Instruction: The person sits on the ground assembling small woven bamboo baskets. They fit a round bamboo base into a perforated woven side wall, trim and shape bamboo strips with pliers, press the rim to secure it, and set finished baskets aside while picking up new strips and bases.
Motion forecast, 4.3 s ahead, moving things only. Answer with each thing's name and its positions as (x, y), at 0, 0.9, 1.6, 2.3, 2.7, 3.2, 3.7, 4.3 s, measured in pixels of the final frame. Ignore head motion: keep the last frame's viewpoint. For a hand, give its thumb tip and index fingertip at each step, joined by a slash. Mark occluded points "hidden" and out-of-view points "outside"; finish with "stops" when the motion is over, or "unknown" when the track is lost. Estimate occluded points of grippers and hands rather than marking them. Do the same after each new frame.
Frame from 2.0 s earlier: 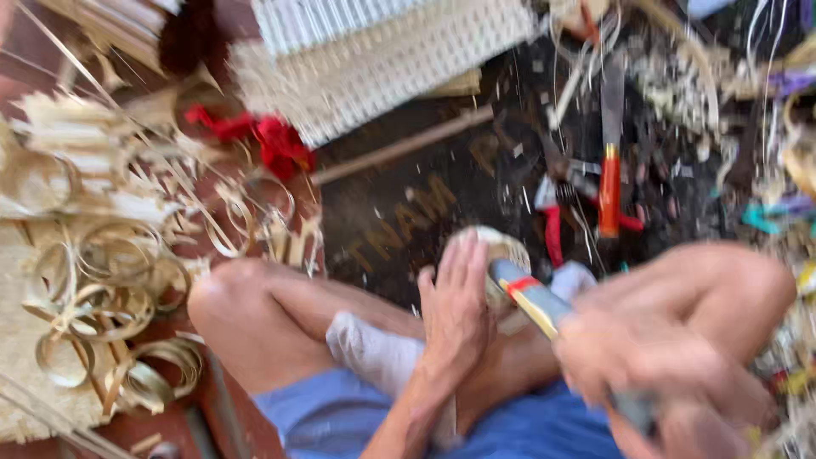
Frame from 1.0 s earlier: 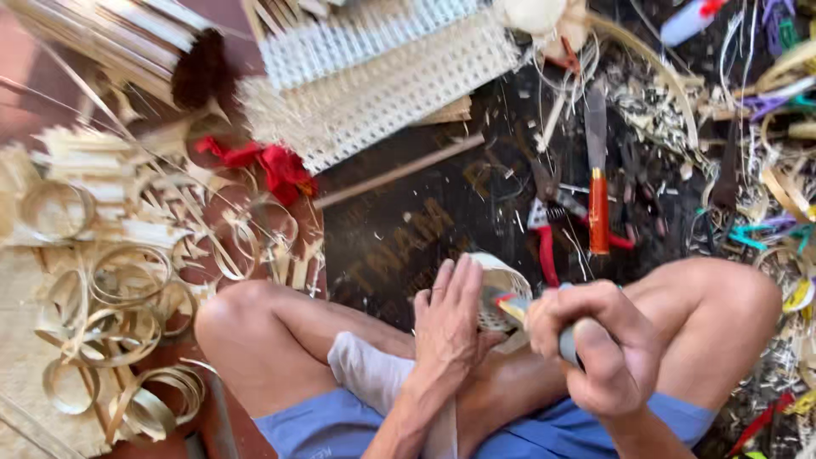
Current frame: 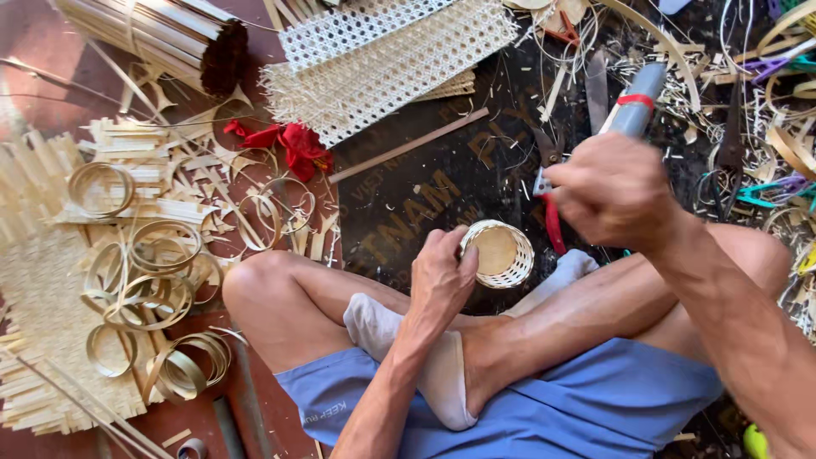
small woven bamboo basket: (497, 254) (453, 248) (456, 230) (463, 236) (467, 256) (469, 258) (466, 256) (464, 244)
grey pipe with red tape: (627, 125) (501, 129) stops
left hand: (470, 251)/(462, 227) (437, 228)/(435, 218) (431, 194)/(427, 200) (434, 211)/(433, 214) (443, 241)/(447, 231) (447, 242)/(471, 217) (450, 233)/(456, 219) (451, 204)/(453, 202)
right hand: (574, 194)/(572, 189) (472, 239)/(485, 229) (461, 195)/(475, 186) (473, 207)/(486, 204) (485, 238)/(484, 225) (482, 239)/(485, 227) (481, 234)/(488, 232) (479, 210)/(495, 205)

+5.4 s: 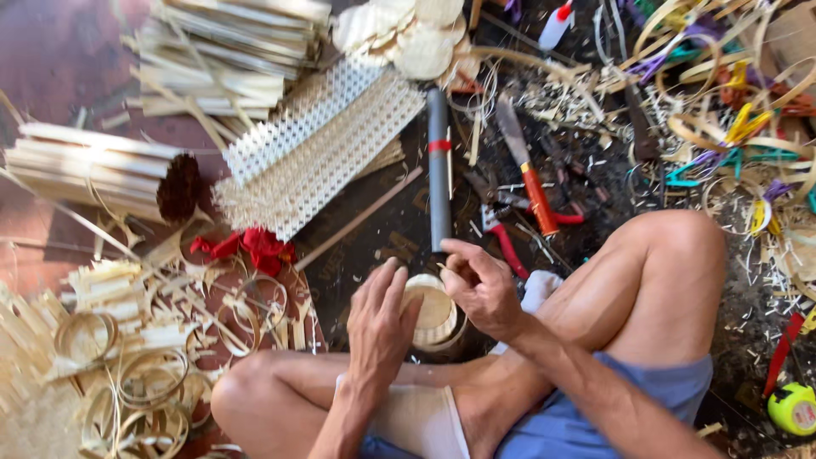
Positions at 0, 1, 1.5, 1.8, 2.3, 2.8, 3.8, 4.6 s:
small woven bamboo basket: (431, 312) (402, 275) (402, 275) (402, 275) (402, 275) (402, 275) (400, 277) (407, 278)
red-handled pruning shears: (504, 214) (561, 207) (493, 423) (487, 445) (476, 452) (478, 449) (512, 198) (512, 198)
curved bamboo strip: hidden (379, 358) (373, 372) (368, 377) (366, 373) (365, 375) outside outside
left hand: (415, 296)/(404, 276) (375, 395)/(383, 381) (386, 443)/(393, 439) (387, 449)/(392, 448) (403, 444)/(402, 444) (409, 444)/(403, 445) (385, 293)/(375, 278) (399, 292)/(397, 277)
right hand: (448, 271)/(449, 261) (539, 217)/(543, 207) (531, 433)/(484, 381) (530, 448)/(489, 398) (519, 444)/(480, 399) (520, 443)/(491, 413) (431, 236)/(426, 238) (441, 272)/(442, 260)

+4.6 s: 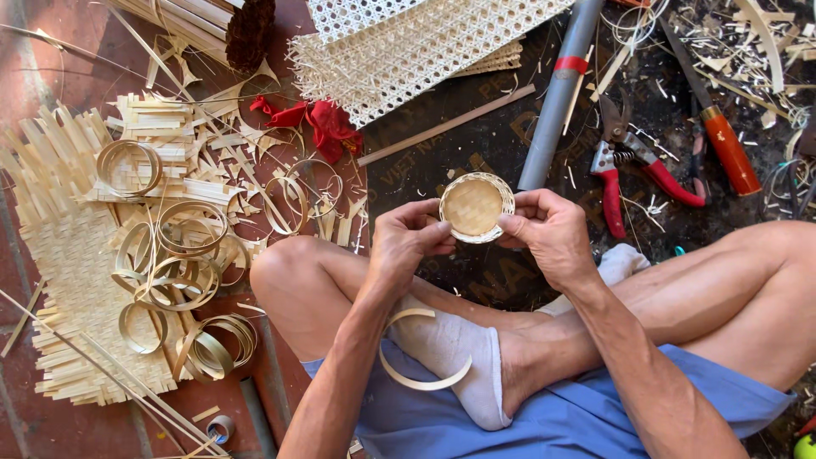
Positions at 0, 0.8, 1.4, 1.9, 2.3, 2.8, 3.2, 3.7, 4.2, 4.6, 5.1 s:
curved bamboo strip: (395, 375) (395, 375) (395, 375) (395, 375) (395, 375) (395, 375) (395, 375) (395, 375) (395, 375) (394, 322) (384, 317)
left hand: (446, 221)/(447, 205) (449, 192)/(442, 169) (445, 179)/(451, 175) (448, 183)/(461, 169) (462, 164)/(467, 152) (467, 167)/(464, 129) (474, 163)/(467, 123) (456, 183)/(452, 174) (446, 183)/(439, 175) (459, 386)/(455, 362) (397, 370)/(396, 351)
right hand: (499, 214)/(502, 202) (455, 177)/(453, 165) (469, 173)/(473, 161) (460, 157)/(473, 164) (449, 166)/(452, 156) (451, 160)/(457, 158) (450, 154)/(458, 156) (485, 185)/(488, 172) (500, 201)/(503, 191) (479, 168)/(486, 154) (540, 223)/(532, 214)

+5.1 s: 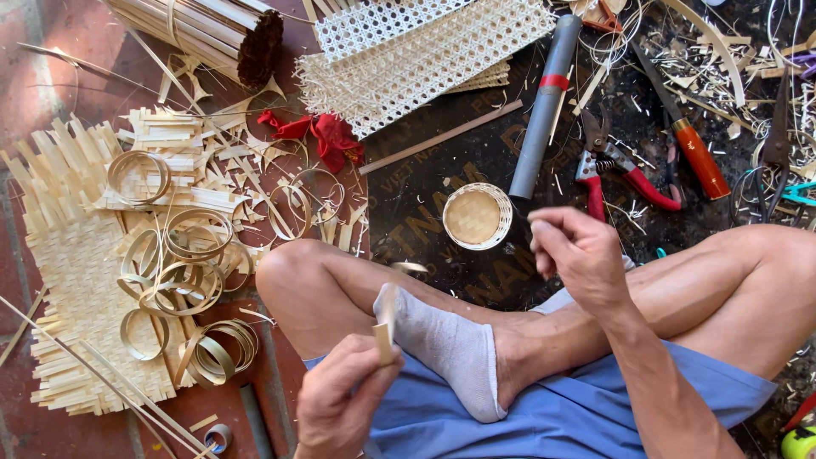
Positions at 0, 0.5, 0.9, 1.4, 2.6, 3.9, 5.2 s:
small woven bamboo basket: (477, 215) (477, 215) (477, 215) (477, 215) (477, 215) (495, 228) (490, 229)
curved bamboo strip: (386, 312) (506, 333) (508, 263) (512, 301) (533, 248) (497, 203) (491, 205)
left hand: (397, 370)/(396, 352) (450, 353)/(464, 360) (469, 361)/(472, 347) (478, 417)/(488, 403) (463, 258)/(470, 225) (494, 311)/(502, 277) (477, 301)/(482, 282)
right hand: (531, 229)/(524, 222) (553, 327)/(541, 300) (570, 341)/(548, 326) (588, 389)/(586, 368) (601, 346)/(585, 323) (537, 318)/(525, 292) (529, 310)/(518, 285)

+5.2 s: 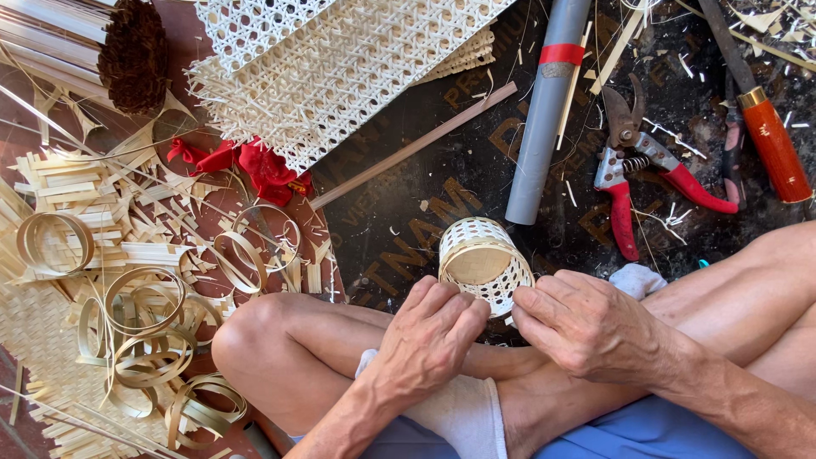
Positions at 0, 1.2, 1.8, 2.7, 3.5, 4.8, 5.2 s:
small woven bamboo basket: (483, 264) (493, 263) (489, 265) (487, 234) (489, 230) (461, 399) (475, 407)
curved bamboo strip: (482, 242) (493, 248) (488, 250) (488, 224) (481, 209) (430, 367) (454, 374)
left hand: (477, 329)/(481, 308) (483, 337)/(486, 317) (479, 340)/(491, 311) (479, 311)/(491, 288) (480, 290)/(490, 273) outside outside
right hand: (538, 333)/(523, 306) (531, 323)/(519, 301) (522, 326)/(517, 311) (502, 292)/(495, 267) (505, 213)/(504, 219) (520, 439)/(483, 418) outside/(489, 449)

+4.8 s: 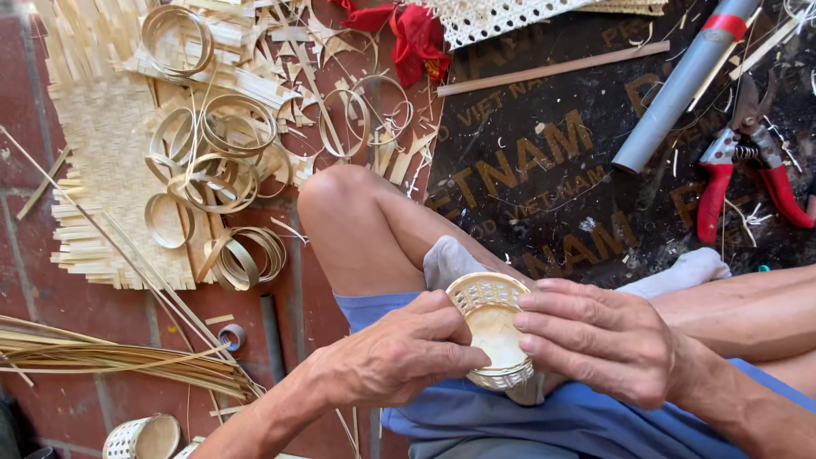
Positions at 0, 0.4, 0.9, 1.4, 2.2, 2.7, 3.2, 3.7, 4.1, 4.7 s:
small woven bamboo basket: (492, 329) (509, 334) (511, 362) (511, 366) (527, 364) (531, 355) (540, 365) (542, 368) (516, 346) (516, 367)
curved bamboo strip: (488, 277) (512, 287) (512, 345) (516, 365) (537, 347) (540, 333) (539, 346) (542, 350) (530, 328) (523, 347)
left hand: (456, 374)/(488, 365) (483, 411)/(515, 381) (478, 449)/(501, 413) (479, 422)/(504, 409) (464, 436)/(484, 406) (479, 416)/(501, 389) (536, 381)/(520, 338) (530, 382)/(517, 340) (523, 430)/(513, 381) outside/(509, 436)
right hand: (555, 365)/(532, 331) (547, 397)/(528, 360) (579, 442)/(548, 409) (568, 442)/(558, 424) (570, 453)/(546, 423) (587, 450)/(551, 409) (500, 430)/(498, 397) (491, 428)/(481, 390) (497, 415)/(510, 404) (548, 456)/(545, 440)

